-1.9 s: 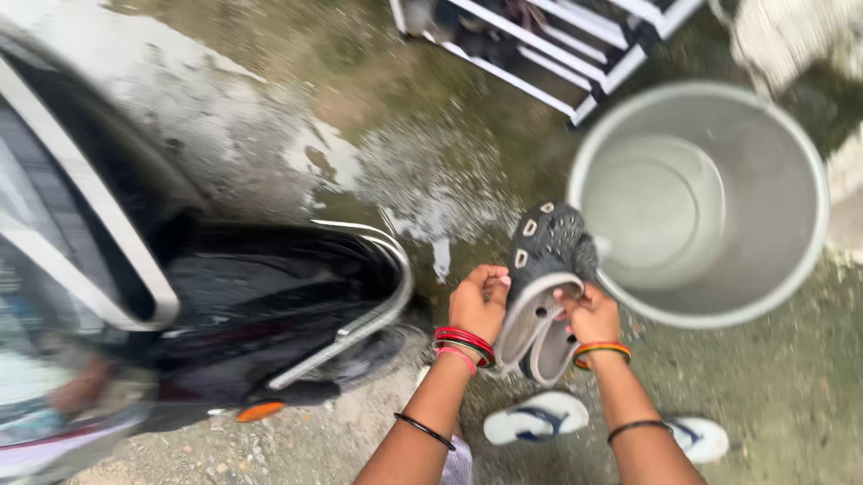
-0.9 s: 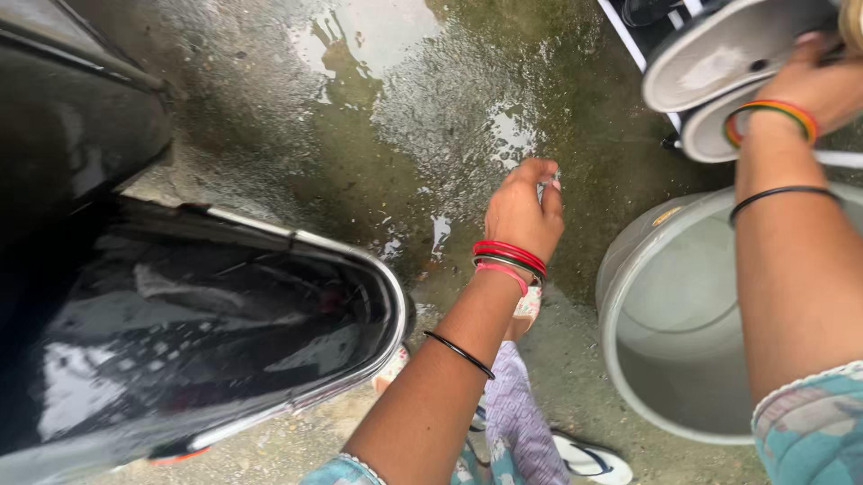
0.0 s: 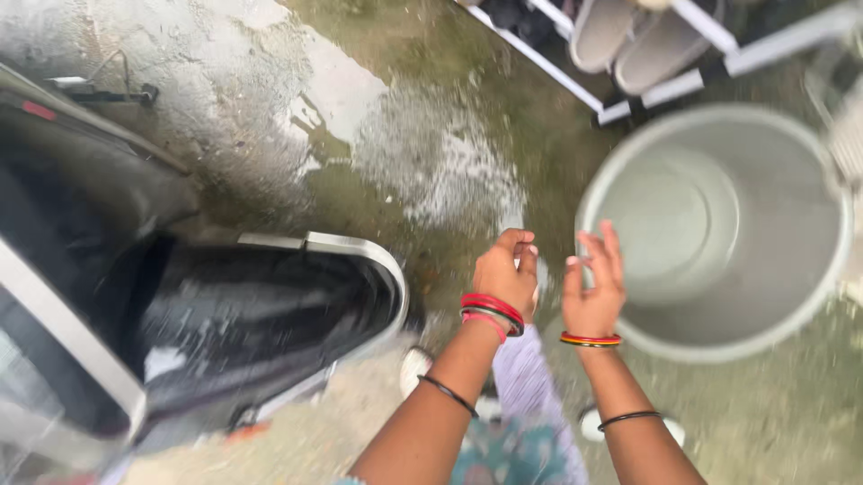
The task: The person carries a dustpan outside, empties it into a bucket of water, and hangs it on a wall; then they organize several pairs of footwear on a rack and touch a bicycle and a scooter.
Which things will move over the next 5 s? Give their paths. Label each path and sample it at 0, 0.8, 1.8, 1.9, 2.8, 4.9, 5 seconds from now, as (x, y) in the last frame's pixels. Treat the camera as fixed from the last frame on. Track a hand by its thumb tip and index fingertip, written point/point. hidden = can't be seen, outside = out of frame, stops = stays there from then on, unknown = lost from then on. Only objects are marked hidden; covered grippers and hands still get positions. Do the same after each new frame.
white flip-flop with navy strap: (488, 408) (504, 408) (543, 417) (527, 400) (399, 133) hidden hidden
white flip-flop with navy strap: (631, 428) (625, 434) (603, 434) (581, 412) (492, 146) outside outside
left hand: (529, 250)/(528, 239) (512, 418)/(512, 396) (530, 422)/(530, 401) (517, 405)/(516, 383) (407, 144)/(410, 137) (440, 113)/(424, 84) (442, 116)/(426, 87)
right hand: (572, 261)/(579, 233) (607, 457)/(619, 448) (603, 445)/(608, 440) (587, 423)/(596, 416) (529, 155)/(529, 143) outside (499, 11)/outside

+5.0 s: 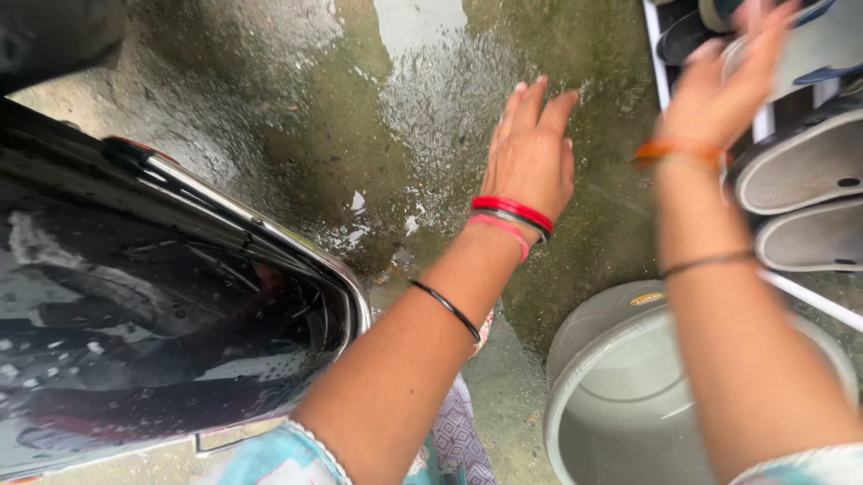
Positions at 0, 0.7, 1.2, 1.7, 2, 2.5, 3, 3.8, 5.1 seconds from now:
left hand: (561, 147)/(571, 95) (406, 481)/(411, 405) unknown
right hand: (720, 47)/(765, 7) (645, 396)/(710, 356) unknown

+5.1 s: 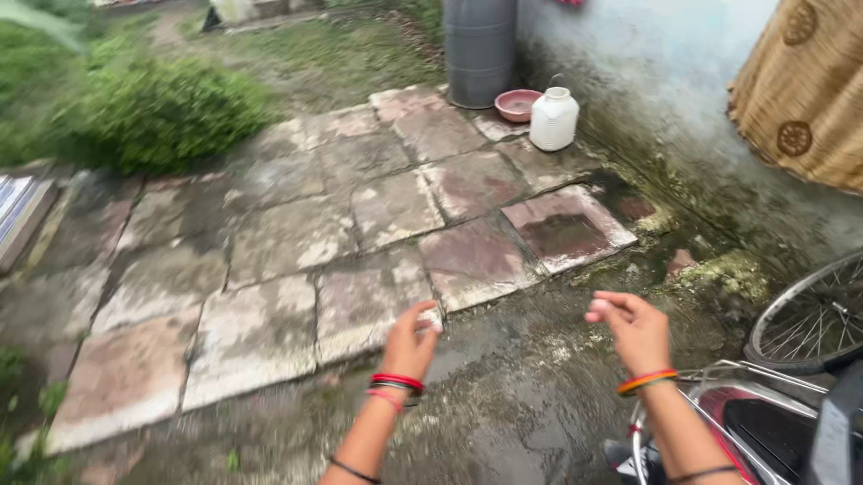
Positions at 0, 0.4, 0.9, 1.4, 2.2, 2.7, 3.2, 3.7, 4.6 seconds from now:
bicycle with purple saddle: (812, 317) (812, 317) (812, 317) (812, 317) outside outside outside outside outside
left hand: (439, 327)/(436, 302) (551, 218)/(552, 199) (618, 158)/(622, 147) (825, 139)/(841, 130) outside outside outside outside outside
right hand: (601, 309)/(600, 298) (700, 232)/(702, 225) (776, 192)/(778, 189) outside outside outside outside outside outside

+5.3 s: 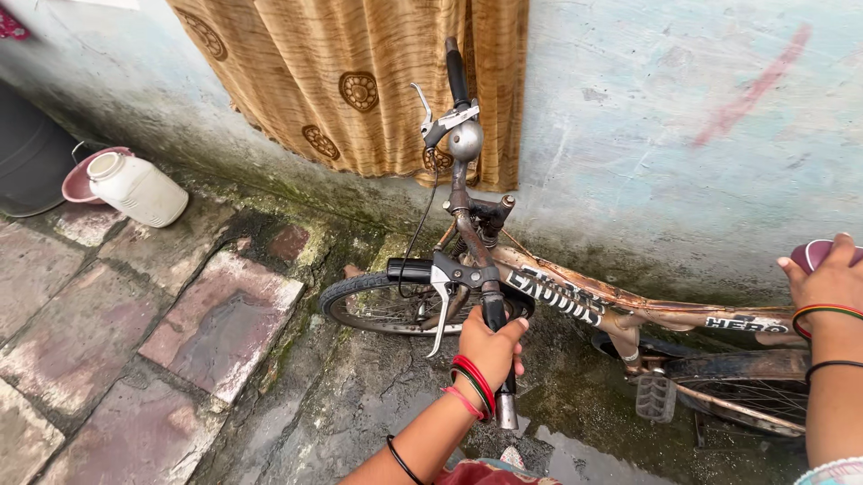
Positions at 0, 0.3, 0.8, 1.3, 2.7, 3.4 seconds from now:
bicycle with purple saddle: (560, 294) (562, 302) (564, 306) (564, 297) (563, 282) (562, 273)
left hand: (523, 319)/(504, 318) (516, 341)/(499, 336) (510, 350)/(496, 349) (506, 369)/(493, 358) (501, 329)/(469, 299) (481, 287)/(457, 260)
right hand: (778, 258)/(847, 239) (785, 278)/(852, 257) (783, 285)/(848, 266) (580, 259)/(581, 252) (544, 252)/(554, 285) (540, 241)/(547, 272)

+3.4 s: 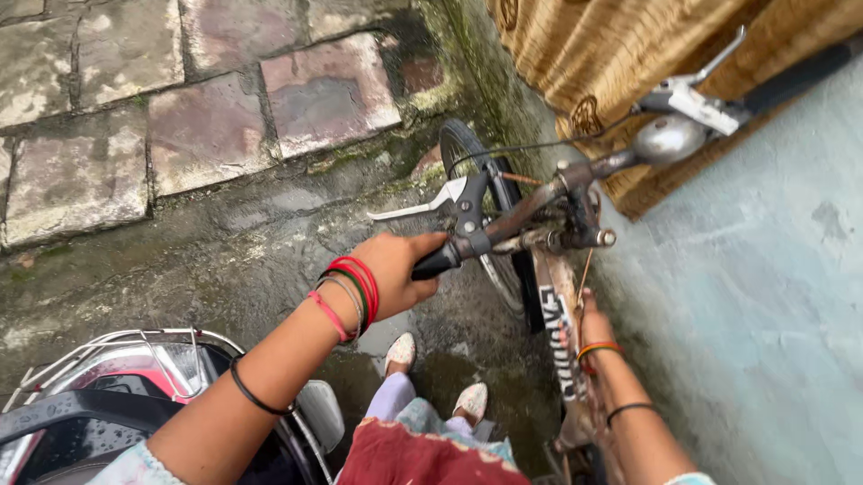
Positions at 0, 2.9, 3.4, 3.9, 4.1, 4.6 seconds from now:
bicycle with purple saddle: (561, 337) (592, 479) (591, 473) (590, 461) (590, 456) (591, 443)
right hand: (587, 289)/(563, 317) outside outside unknown

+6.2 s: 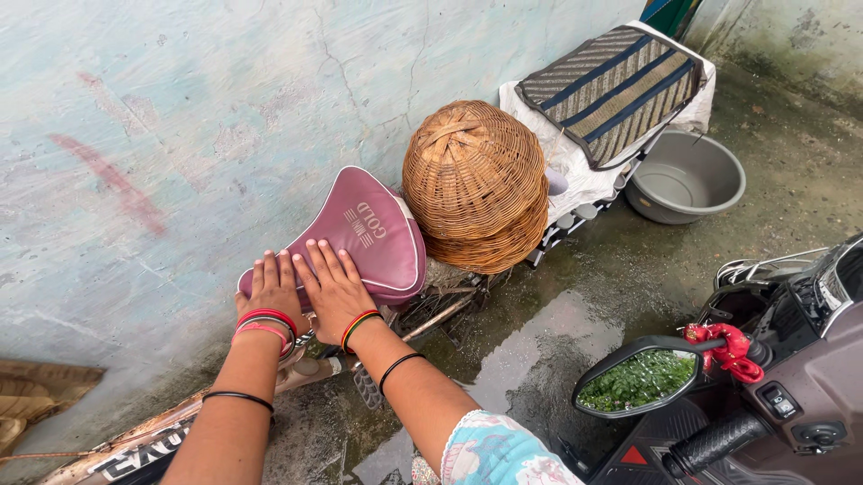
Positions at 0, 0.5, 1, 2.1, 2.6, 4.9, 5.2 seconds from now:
bicycle with purple saddle: (155, 442) (139, 445) (152, 447) (157, 451) (170, 441) (193, 427) (131, 473)
left hand: (312, 325)/(282, 250) (276, 350)/(254, 306) outside outside outside unknown
right hand: (316, 320)/(300, 252) (317, 316)/(303, 249) (291, 299)/(281, 255) (253, 367)/(270, 353) (294, 336)/(282, 336) (277, 359)/(319, 349) (257, 374)/(302, 362)

